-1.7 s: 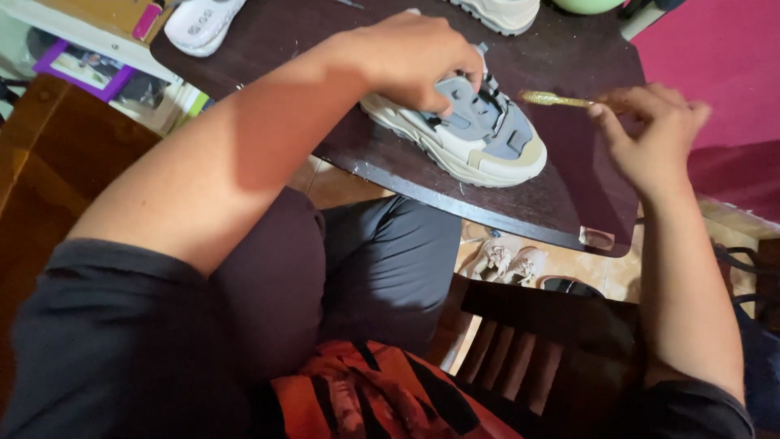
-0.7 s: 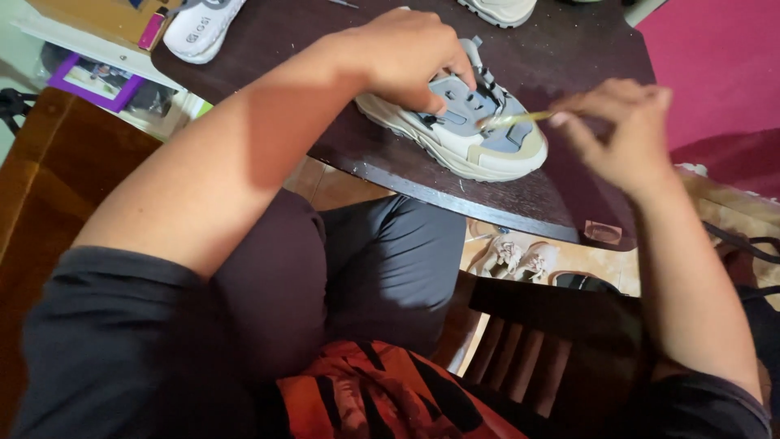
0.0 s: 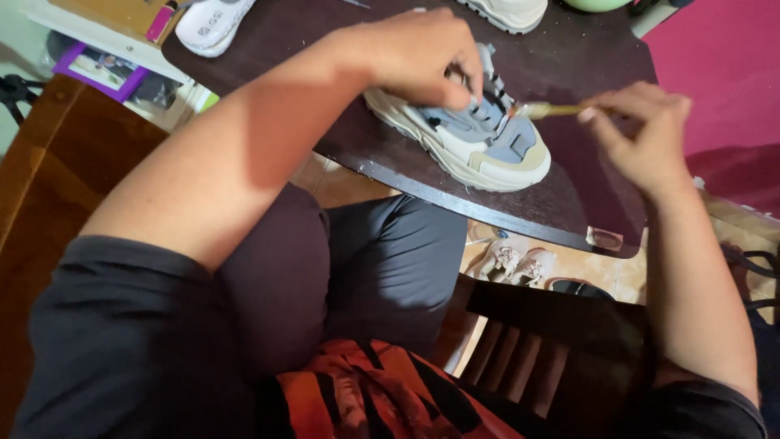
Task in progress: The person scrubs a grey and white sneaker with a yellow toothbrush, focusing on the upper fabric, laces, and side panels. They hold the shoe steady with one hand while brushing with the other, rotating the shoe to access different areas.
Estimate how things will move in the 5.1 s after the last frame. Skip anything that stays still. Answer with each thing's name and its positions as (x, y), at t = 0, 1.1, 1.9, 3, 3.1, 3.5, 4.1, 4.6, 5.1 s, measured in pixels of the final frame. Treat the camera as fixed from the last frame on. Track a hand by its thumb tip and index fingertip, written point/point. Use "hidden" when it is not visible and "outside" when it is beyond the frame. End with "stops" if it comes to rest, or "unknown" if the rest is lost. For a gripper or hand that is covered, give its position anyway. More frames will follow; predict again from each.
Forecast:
grey and white sneaker: (473, 130) (464, 127) (487, 113) (459, 111) (458, 110) (460, 109) (489, 102) (485, 108) (497, 106)
yellow toothbrush: (568, 110) (591, 100) (573, 121) (526, 112) (546, 103) (533, 120) (543, 118) (537, 134) (576, 114)
left hand: (460, 96)/(474, 102) (448, 118)/(463, 82) (481, 81)/(479, 89) (452, 103)/(430, 109) (439, 112)/(425, 105) (413, 124)/(431, 101) (487, 145)/(486, 112) (490, 134)/(486, 114) (462, 133)/(476, 137)
right hand: (578, 112)/(579, 111) (614, 107)/(622, 103) (592, 120)/(586, 110) (540, 112)/(538, 110) (561, 105)/(558, 105) (548, 121)/(547, 115) (554, 118)/(551, 120) (574, 169)/(563, 134) (584, 157)/(588, 130)

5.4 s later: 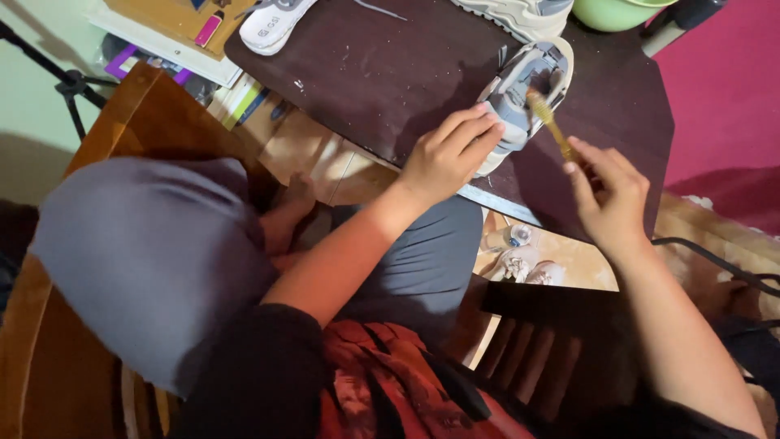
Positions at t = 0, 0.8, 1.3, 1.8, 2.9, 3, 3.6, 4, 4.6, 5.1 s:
yellow toothbrush: (557, 134) (527, 148) (501, 122) (503, 117) (550, 141) (538, 147) (590, 120) (577, 128) (576, 102) (535, 153)
left hand: (490, 136)/(500, 130) (499, 156)/(498, 138) (492, 154)/(497, 139) (499, 155)/(501, 136) (502, 153)/(514, 142) (504, 155)/(513, 143) (493, 148)/(521, 140) (492, 152)/(517, 142) (492, 152)/(516, 142) (498, 154)/(517, 140)
right hand: (572, 164)/(571, 142) (554, 182)/(549, 151) (541, 163)/(528, 138) (554, 149)/(530, 131) (590, 160)/(580, 140) (572, 159)/(572, 143) (612, 132)/(613, 139) (599, 130)/(597, 137) (593, 125)/(593, 125) (576, 174)/(572, 158)

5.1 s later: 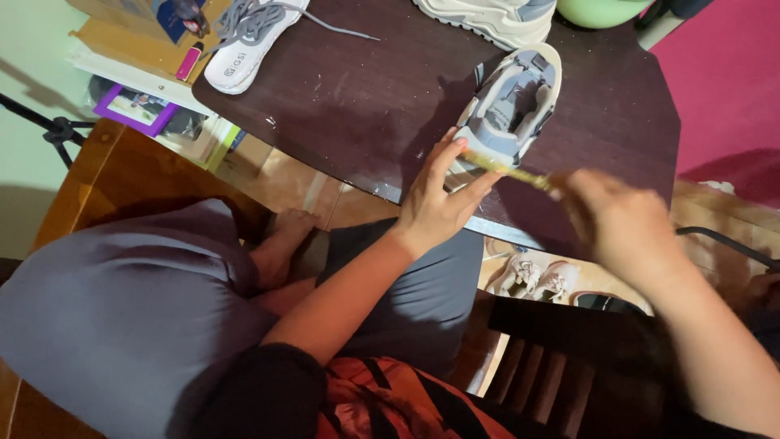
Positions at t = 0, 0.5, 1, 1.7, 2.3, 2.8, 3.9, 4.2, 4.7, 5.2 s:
yellow toothbrush: (522, 176) (527, 159) (545, 155) (525, 175) (577, 117) (567, 132) (583, 124) (590, 115) (544, 158) (557, 142)
right hand: (568, 197)/(563, 180) (578, 183)/(562, 166) (594, 181)/(573, 158) (587, 192)/(568, 176) (617, 169)/(593, 144) (615, 171)/(595, 160) (616, 160)/(601, 148) (610, 164)/(600, 151) (593, 195)/(580, 183) (598, 193)/(583, 179)

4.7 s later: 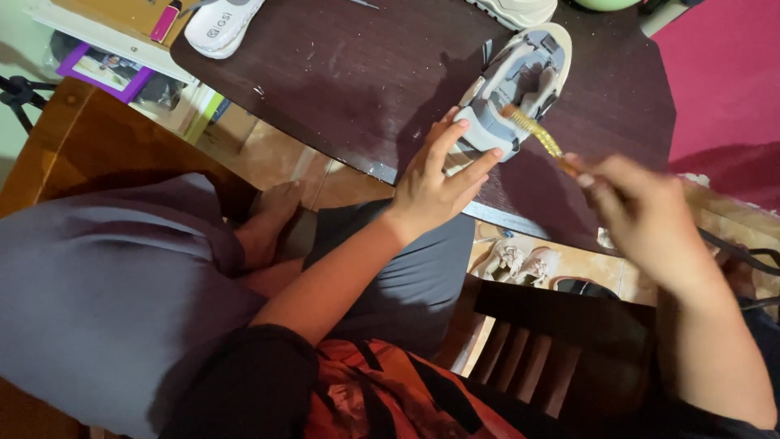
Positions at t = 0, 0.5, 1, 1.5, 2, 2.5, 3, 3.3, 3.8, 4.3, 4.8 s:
grey and white sneaker: (512, 95) (515, 97) (516, 98) (513, 101) (514, 101) (512, 99) (514, 100) (514, 96) (480, 95) (485, 105) (468, 91)
yellow toothbrush: (548, 143) (562, 126) (549, 152) (583, 116) (558, 121) (557, 136) (594, 119) (603, 111) (616, 88) (610, 100) (566, 153)
left hand: (485, 167)/(500, 152) (486, 167)/(500, 152) (486, 167)/(501, 153) (486, 166)/(501, 153) (487, 167)/(503, 154) (484, 166)/(502, 153) (486, 168)/(502, 154) (490, 170)/(484, 143) (428, 148)/(417, 100) (463, 168)/(408, 87) (406, 131)/(429, 90)
right hand: (596, 182)/(584, 170) (600, 181)/(587, 166) (589, 191)/(574, 171) (606, 159)/(599, 145) (589, 170)/(577, 152) (592, 167)/(581, 153) (626, 158)/(616, 149) (621, 145)/(617, 148) (637, 127)/(631, 111) (632, 134)/(623, 120) (600, 170)/(595, 159)

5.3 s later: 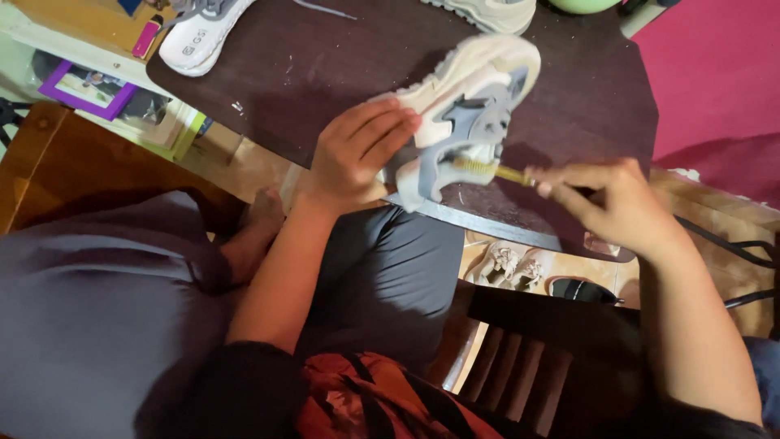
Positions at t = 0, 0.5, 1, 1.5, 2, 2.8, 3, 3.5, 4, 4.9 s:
grey and white sneaker: (461, 116) (469, 127) (472, 128) (462, 126) (473, 133) (467, 133) (450, 143) (456, 155) (465, 158) (473, 160)
yellow toothbrush: (512, 176) (530, 179) (542, 175) (548, 148) (561, 158) (520, 201) (553, 181) (551, 148) (562, 156) (554, 158)
left hand: (403, 144)/(417, 121) (378, 146)/(425, 133) (373, 148)/(417, 133) (427, 171)/(407, 127) (387, 155)/(422, 146) (413, 170)/(408, 142) (419, 185)/(382, 121) (420, 192)/(394, 126) (424, 190)/(401, 133) (426, 191)/(399, 138)
right hand: (553, 179)/(541, 174) (569, 189)/(559, 186) (579, 203)/(566, 195) (583, 178)/(573, 174) (595, 181)/(586, 170) (565, 215)/(552, 208) (585, 195)/(584, 181) (588, 152)/(593, 151) (591, 156)/(597, 160) (592, 159)/(602, 160)

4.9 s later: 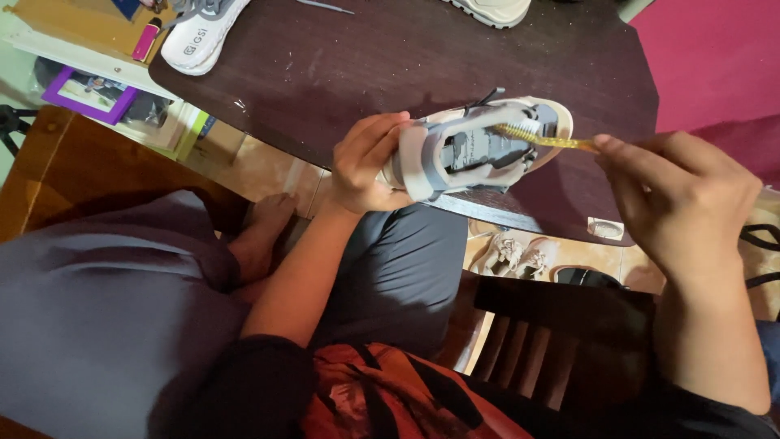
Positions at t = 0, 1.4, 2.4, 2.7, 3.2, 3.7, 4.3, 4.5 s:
yellow toothbrush: (558, 143) (584, 125) (594, 125) (592, 123) (531, 145) (590, 132) (526, 152) (576, 132)
left hand: (432, 181)/(404, 128) (429, 172)/(409, 117) (431, 187)/(410, 131) (430, 184)/(410, 131) (433, 193)/(410, 137) (427, 178)/(402, 127) (443, 192)/(417, 138) (436, 182)/(416, 136)
right hand: (597, 142)/(607, 143) (625, 140)/(614, 132) (611, 118)/(619, 125) (606, 115)/(616, 125) (564, 137)/(591, 135) (605, 117)/(614, 125) (562, 147)/(580, 143) (599, 136)/(618, 135)

